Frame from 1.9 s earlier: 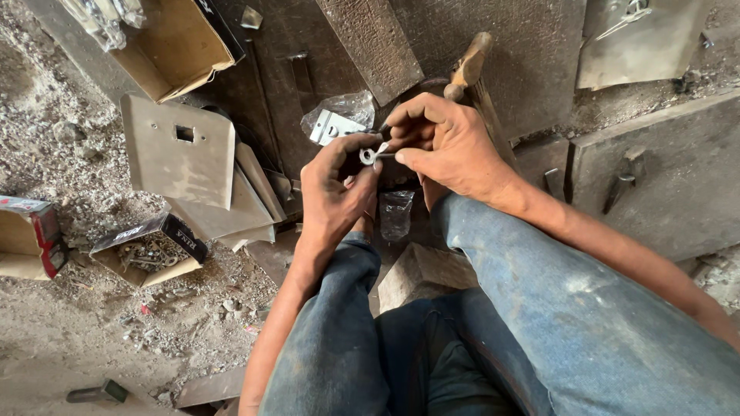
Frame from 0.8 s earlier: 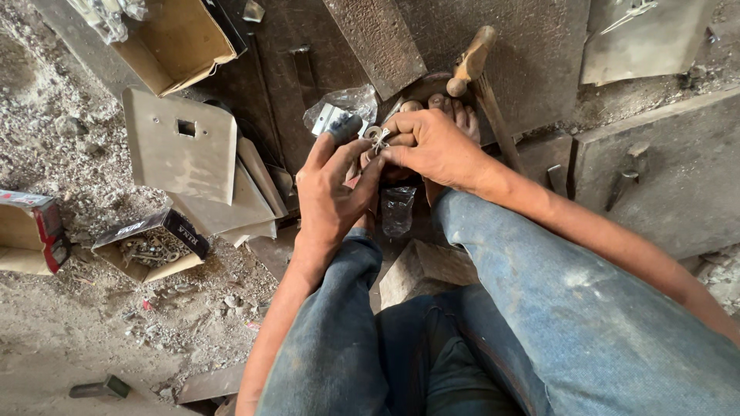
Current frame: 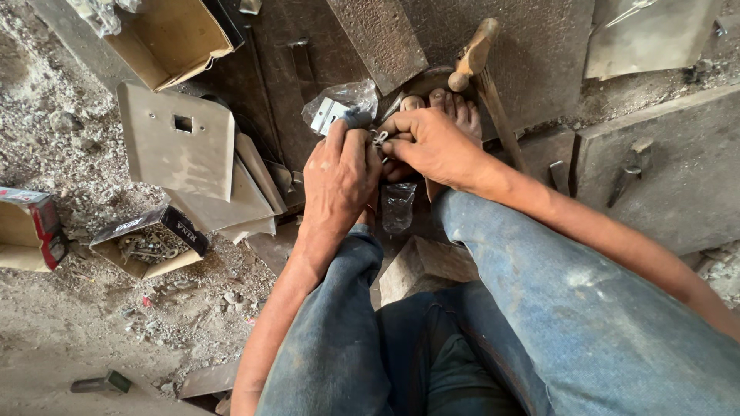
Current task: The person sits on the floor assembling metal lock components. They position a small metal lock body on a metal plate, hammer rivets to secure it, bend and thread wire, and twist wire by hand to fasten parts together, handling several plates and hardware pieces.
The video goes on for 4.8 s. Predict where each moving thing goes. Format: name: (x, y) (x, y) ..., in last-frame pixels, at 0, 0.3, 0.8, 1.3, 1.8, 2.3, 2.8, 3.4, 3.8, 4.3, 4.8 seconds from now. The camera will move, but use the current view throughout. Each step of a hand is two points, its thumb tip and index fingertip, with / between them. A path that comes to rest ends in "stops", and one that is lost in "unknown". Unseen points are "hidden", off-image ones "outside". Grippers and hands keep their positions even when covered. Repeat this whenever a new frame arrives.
silver keys with white string: (379, 141) (380, 139) (387, 149) (383, 158) (432, 133) (421, 120) (406, 110) (375, 105) (373, 104) stops
small metal lock body: (331, 116) (333, 114) (363, 121) (363, 116) (323, 111) (261, 103) stops
left hand: (374, 144)/(366, 138) (370, 141)/(364, 136) (346, 126)/(340, 112) (375, 138)/(370, 104) (318, 118)/(314, 88) (376, 142)/(374, 138) (392, 146)/(392, 137) (402, 168)/(394, 155) (337, 111)/(333, 91) (325, 83)/(323, 72) (314, 96)/(315, 80)
right hand: (381, 145)/(370, 145) (384, 139)/(384, 134) (392, 140)/(386, 141) (394, 148)/(380, 139) (444, 128)/(433, 128) (437, 114)/(423, 106) (425, 107)/(416, 92) (397, 119)/(395, 126) (409, 113)/(404, 119) (410, 126)/(409, 132) (432, 120)/(430, 120)

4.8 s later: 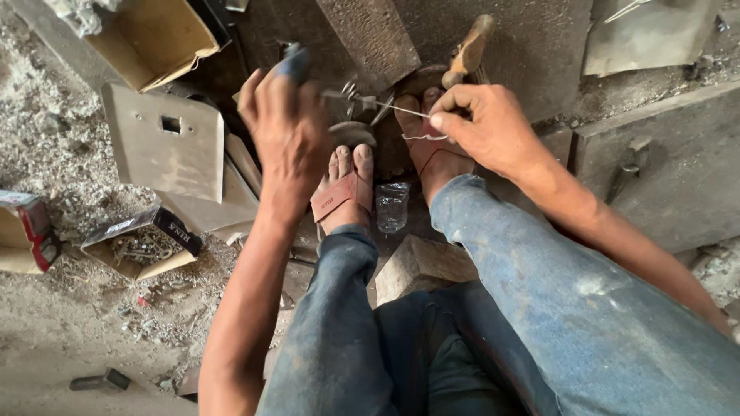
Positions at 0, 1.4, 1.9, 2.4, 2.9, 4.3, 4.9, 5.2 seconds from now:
silver keys with white string: (368, 103) (422, 110) (415, 103) (384, 122) (388, 127) (386, 151) (402, 115) (385, 136)
left hand: (312, 93)/(313, 76) (397, 198)/(399, 172) (407, 165)/(398, 149) (356, 115)/(345, 111) (381, 145)/(355, 115) (377, 163)/(361, 153) (387, 145)/(374, 134) (384, 141)/(369, 134)
right hand: (435, 117)/(433, 116) (465, 142)/(451, 123) (431, 125)/(426, 119) (411, 130)/(400, 125) (414, 132)/(403, 123) (403, 146)/(395, 142) (417, 129)/(399, 120) (396, 159)/(391, 138)

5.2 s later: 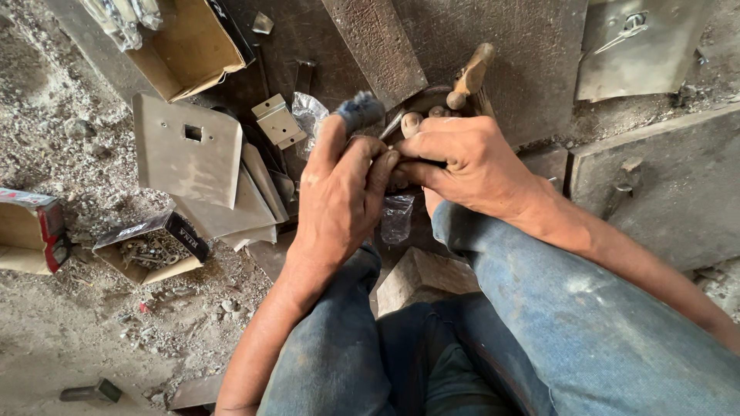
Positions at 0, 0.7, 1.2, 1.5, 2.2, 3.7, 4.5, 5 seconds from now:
silver keys with white string: (393, 150) (398, 145) (390, 143) (398, 154) (398, 151) (420, 150) (387, 147) (376, 142)
small metal lock body: (279, 121) (279, 121) (279, 121) (279, 121) (279, 121) (279, 121) (279, 121) (288, 136)
left hand: (392, 155)/(379, 148) (394, 155)/(387, 141) (389, 152)/(380, 146) (391, 155)/(393, 141) (393, 153)/(389, 142) (421, 167)/(423, 154) (381, 159)/(361, 138) (295, 159)/(276, 135)
right hand: (402, 172)/(398, 153) (409, 156)/(400, 154) (404, 155)/(396, 150) (405, 155)/(401, 156) (408, 149)/(408, 144) (444, 138)/(437, 139) (407, 149)/(397, 137) (396, 155)/(382, 147)

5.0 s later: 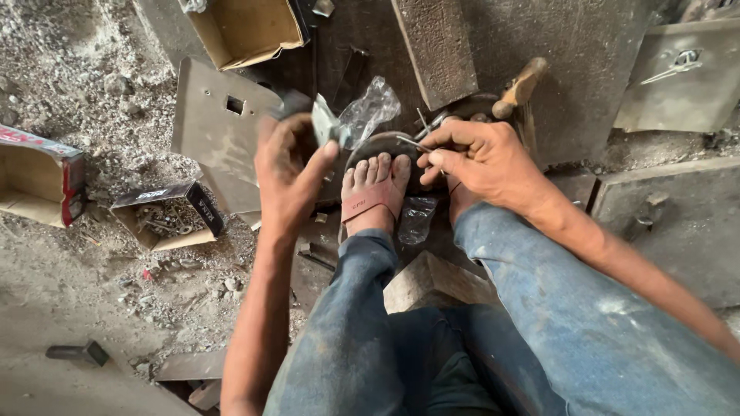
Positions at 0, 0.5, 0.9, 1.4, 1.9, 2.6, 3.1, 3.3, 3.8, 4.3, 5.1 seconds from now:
silver keys with white string: (414, 143) (412, 154) (416, 157) (418, 160) (420, 167) (440, 166) (436, 171) (438, 178) (443, 185) (430, 158) (411, 118)
small metal lock body: (328, 125) (383, 145) (390, 149) (396, 158) (405, 161) (414, 157) (408, 160) (414, 166) (418, 175) (363, 158) (215, 229)
metal plate with square hole: (224, 119) (224, 119) (224, 119) (224, 119) (224, 119) (224, 119) (224, 119) (224, 119) (224, 119) (224, 119) (257, 157)
left hand: (331, 148)/(315, 123) (371, 154)/(378, 114) (381, 156)/(385, 118) (388, 161)/(392, 126) (412, 176)/(405, 141) (423, 197)/(418, 150) (421, 195)/(410, 145) (419, 202)/(414, 158) (415, 207)/(421, 155) (362, 174)/(363, 149) (212, 177)/(221, 179)
right hand: (432, 158)/(419, 149) (434, 164)/(419, 160) (438, 165)/(425, 162) (438, 164)/(425, 164) (431, 173)/(425, 163) (451, 163)/(441, 166) (446, 161)/(433, 170) (446, 167)/(435, 181) (438, 171)/(448, 193) (433, 146)/(443, 171) (412, 154)/(402, 136)

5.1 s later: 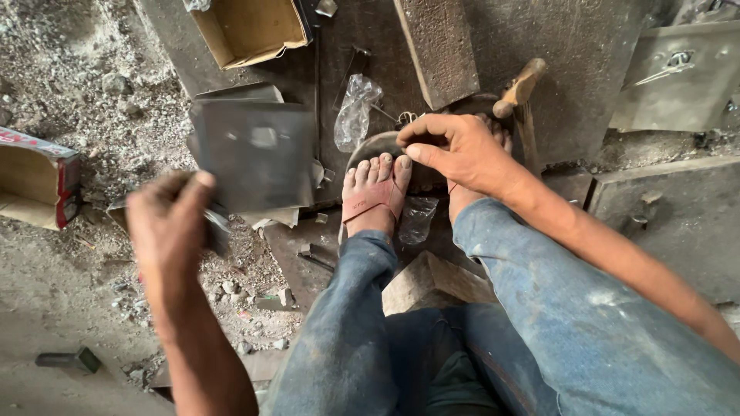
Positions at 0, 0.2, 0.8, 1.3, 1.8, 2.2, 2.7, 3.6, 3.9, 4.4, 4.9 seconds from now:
small metal lock body: (213, 228) (327, 212) (342, 163) (410, 139) (403, 150) (407, 148) (413, 147) (449, 116) (477, 98) (448, 125) (443, 131)
metal plate with square hole: (254, 156) (369, 172) (418, 133) (425, 162) (421, 169) (424, 166) (432, 163) (453, 134) (474, 120) (444, 145) (439, 150)
left hand: (210, 175)/(219, 178) (319, 181)/(330, 185) (363, 157)/(344, 137) (399, 174)/(408, 122) (396, 179)/(381, 133) (405, 171)/(386, 130) (410, 170)/(390, 132) (297, 166)/(283, 153) (172, 214)/(167, 213) (172, 215)/(160, 202) (172, 211)/(167, 212)
right hand: (409, 153)/(398, 136) (416, 160)/(396, 132) (438, 151)/(436, 107) (437, 168)/(423, 122) (439, 174)/(420, 127) (429, 170)/(422, 121) (423, 160)/(424, 133) (460, 125)/(462, 102) (490, 113)/(491, 89) (460, 133)/(459, 111) (453, 138)/(452, 113)

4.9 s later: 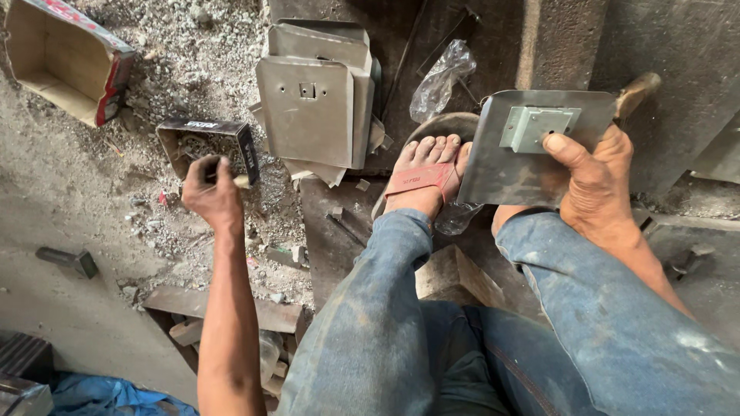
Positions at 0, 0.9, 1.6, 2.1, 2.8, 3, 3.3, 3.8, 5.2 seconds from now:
small metal lock body: (540, 129) (503, 142) (519, 135) (510, 137) (513, 139) (509, 141) (484, 147) (484, 154) (497, 126)
metal plate with square hole: (532, 149) (505, 155) (518, 153) (509, 155) (512, 156) (512, 156) (486, 161) (483, 175) (498, 182)
left hand: (221, 142)/(217, 142) (466, 154)/(467, 140) (274, 141)/(272, 140) (206, 132)/(208, 130) (226, 138)/(206, 136) (212, 130)/(201, 133) (251, 150)/(251, 151) (487, 157)/(481, 147) (495, 157)/(507, 147)
right hand: (549, 140)/(556, 112) (511, 154)/(522, 130) (528, 147)/(534, 119) (518, 150)/(526, 122) (521, 152)/(526, 127) (517, 152)/(520, 130) (498, 159)/(503, 133) (480, 172)/(500, 146) (477, 174)/(491, 151)

